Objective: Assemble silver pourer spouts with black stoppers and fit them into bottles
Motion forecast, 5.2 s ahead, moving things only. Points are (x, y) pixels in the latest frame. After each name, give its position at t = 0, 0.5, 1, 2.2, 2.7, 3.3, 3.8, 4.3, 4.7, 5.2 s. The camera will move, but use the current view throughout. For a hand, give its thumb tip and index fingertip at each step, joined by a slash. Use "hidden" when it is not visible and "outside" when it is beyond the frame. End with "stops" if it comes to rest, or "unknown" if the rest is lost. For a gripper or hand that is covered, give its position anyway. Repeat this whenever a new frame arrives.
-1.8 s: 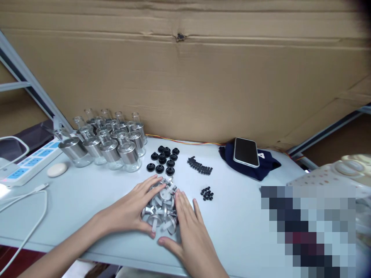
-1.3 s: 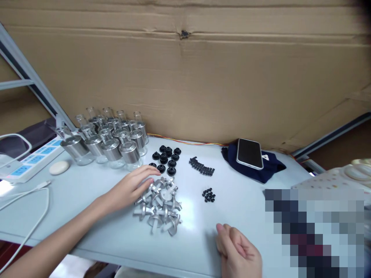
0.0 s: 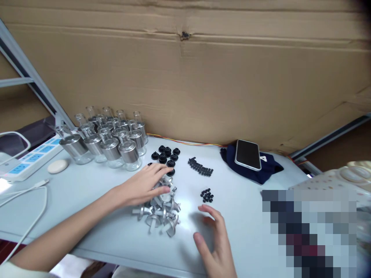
pile of silver pourer spouts: (159, 208) (159, 208) (159, 208) (159, 208) (159, 208) (159, 208) (160, 204) (153, 186) stops
silver pourer spout: hidden hidden hidden hidden hidden hidden hidden hidden (169, 200) (186, 193)
left hand: (170, 186)/(172, 170) (172, 172)/(165, 143) (168, 160)/(171, 146) (150, 152)/(160, 152) (155, 167)/(157, 168) (157, 174)/(159, 158) (158, 233)/(161, 180) (166, 241)/(173, 225) (179, 262)/(171, 255) (193, 214)/(193, 220)
right hand: (200, 226)/(203, 210) (167, 169)/(178, 144) (169, 149)/(171, 142) (177, 157)/(172, 156) (173, 174)/(171, 170) (176, 181)/(172, 159) (159, 230)/(166, 184) (177, 215)/(174, 180) (171, 209)/(173, 208) (188, 192)/(187, 192)

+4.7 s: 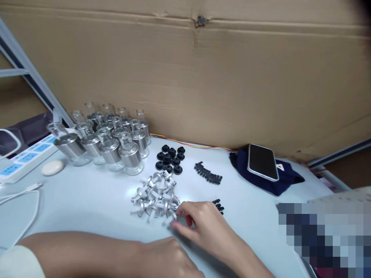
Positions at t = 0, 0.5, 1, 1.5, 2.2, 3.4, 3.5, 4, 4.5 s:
silver pourer spout: (174, 212) (195, 208) (190, 206) (194, 212) (194, 213) (191, 212) stops
small black spout tip: hidden hidden hidden hidden hidden (219, 196) (218, 191) (200, 198) (198, 202)
left hand: outside (205, 238)/(203, 241) (196, 215)/(194, 230) (200, 223)/(192, 230) (196, 218)/(191, 221) (187, 212)/(191, 226) (187, 212)/(191, 226) (186, 212)/(193, 227) (188, 214)/(190, 229)
right hand: (177, 225)/(178, 223) (197, 207)/(197, 207) (192, 209)/(198, 212) (196, 201)/(194, 205) (196, 202)/(195, 207) (220, 196)/(220, 199) (217, 194)/(219, 195) (199, 200)/(194, 198) (196, 202)/(190, 199)

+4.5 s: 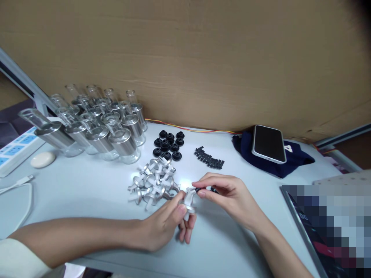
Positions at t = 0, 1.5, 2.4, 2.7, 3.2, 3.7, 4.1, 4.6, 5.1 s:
silver pourer spout: (188, 202) (190, 205) (194, 199) (195, 199) (192, 198) (211, 187) (211, 183) (214, 172) (203, 184)
small black spout tip: (198, 190) (200, 194) (198, 183) (199, 184) (193, 183) (217, 174) hidden hidden hidden
black ribbed stopper: hidden hidden hidden hidden hidden (177, 158) (177, 156) (187, 175) (186, 185)
left hand: (187, 203)/(190, 215) (187, 205)/(196, 213) (187, 202)/(192, 204) (190, 201)/(199, 204) (194, 203)/(192, 203) (184, 189)/(180, 198) (177, 154)/(177, 151) (181, 174)/(187, 170) (183, 191)/(185, 182)
right hand: (196, 191)/(189, 187) (200, 191)/(188, 196) (196, 185)/(192, 188) (198, 182)/(192, 187) (193, 190)/(191, 185) (219, 177)/(221, 172) (218, 172)/(212, 178) (221, 169)/(216, 172) (204, 185)/(209, 186)

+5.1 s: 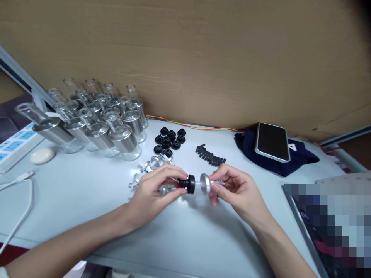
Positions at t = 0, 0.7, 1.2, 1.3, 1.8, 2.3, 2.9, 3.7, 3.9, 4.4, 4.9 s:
silver pourer spout: (206, 183) (198, 192) (196, 196) (196, 196) (191, 186) (190, 188) (191, 190) (186, 199) (189, 192) (193, 186) (194, 188)
black ribbed stopper: (188, 184) (188, 190) (189, 196) (189, 197) (186, 189) (190, 194) (191, 196) (186, 205) (190, 200) (193, 198) (189, 200)
left hand: (185, 190)/(187, 181) (184, 193)/(190, 188) (185, 200)/(194, 197) (185, 201)/(194, 197) (188, 198)/(186, 201) (192, 199)/(192, 186) (190, 202)/(188, 192) (184, 216)/(182, 205) (183, 207)/(190, 195) (191, 205)/(197, 186) (190, 205)/(205, 193)
right hand: (206, 184)/(211, 185) (198, 195)/(203, 194) (196, 197)/(205, 198) (197, 198)/(205, 199) (200, 189)/(189, 180) (194, 199)/(191, 188) (193, 202)/(186, 190) (193, 215)/(186, 202) (192, 211)/(187, 197) (194, 204)/(202, 196) (194, 199)/(202, 200)

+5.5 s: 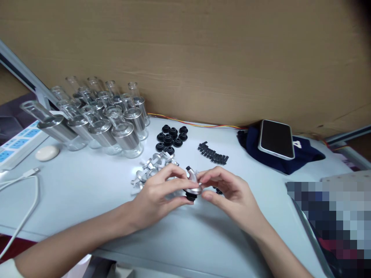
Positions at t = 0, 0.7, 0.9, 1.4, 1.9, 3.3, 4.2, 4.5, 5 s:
black flip lid lever: hidden hidden hidden hidden (226, 160) (226, 160) (237, 161) (235, 159) (219, 161)
left hand: (192, 198)/(200, 187) (194, 201)/(201, 178) (194, 203)/(202, 176) (196, 205)/(204, 174) (187, 191)/(204, 181) (197, 207)/(208, 190) (193, 201)/(202, 185) (191, 196)/(199, 186) (195, 199)/(203, 187)
right hand: (199, 192)/(201, 186) (201, 187)/(198, 183) (202, 186)/(198, 181) (197, 197)/(196, 184) (199, 197)/(200, 188) (228, 164)/(226, 162) (238, 163)/(238, 164) (240, 157)/(243, 161) (225, 159)/(225, 158)

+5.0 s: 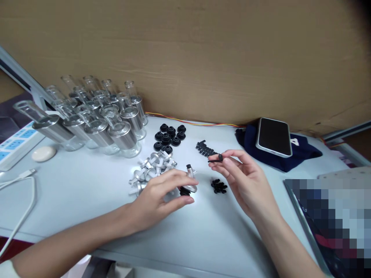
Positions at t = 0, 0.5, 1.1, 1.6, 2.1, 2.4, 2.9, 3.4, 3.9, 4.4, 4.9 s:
silver pourer spout: (190, 181) (189, 186) (190, 189) (187, 182) (188, 184) (189, 183) (189, 186) stops
small black spout tip: (189, 167) (193, 172) (196, 177) (189, 165) (192, 168) (192, 166) (192, 169) (193, 169) (194, 171) (191, 167) (190, 170)
black flip lid lever: (216, 159) (206, 168) (201, 177) (197, 171) (204, 173) (204, 171) (203, 177) (206, 175) (205, 177) (199, 174) (197, 177)
left hand: (192, 198)/(199, 185) (189, 199)/(189, 162) (191, 202)/(200, 165) (189, 195)/(192, 161) (190, 195)/(194, 166) (189, 198)/(189, 155) (190, 199)/(197, 166) (190, 200)/(194, 159) (191, 201)/(198, 165) (191, 199)/(195, 164) (191, 202)/(194, 166)
right hand: (222, 158)/(222, 157) (207, 172)/(202, 166) (203, 179)/(193, 172) (200, 188)/(199, 171) (211, 181)/(204, 172) (210, 180)/(202, 173) (209, 183)/(198, 180) (212, 184)/(205, 177) (210, 185)/(203, 184) (193, 200)/(197, 178) (195, 194)/(196, 187)

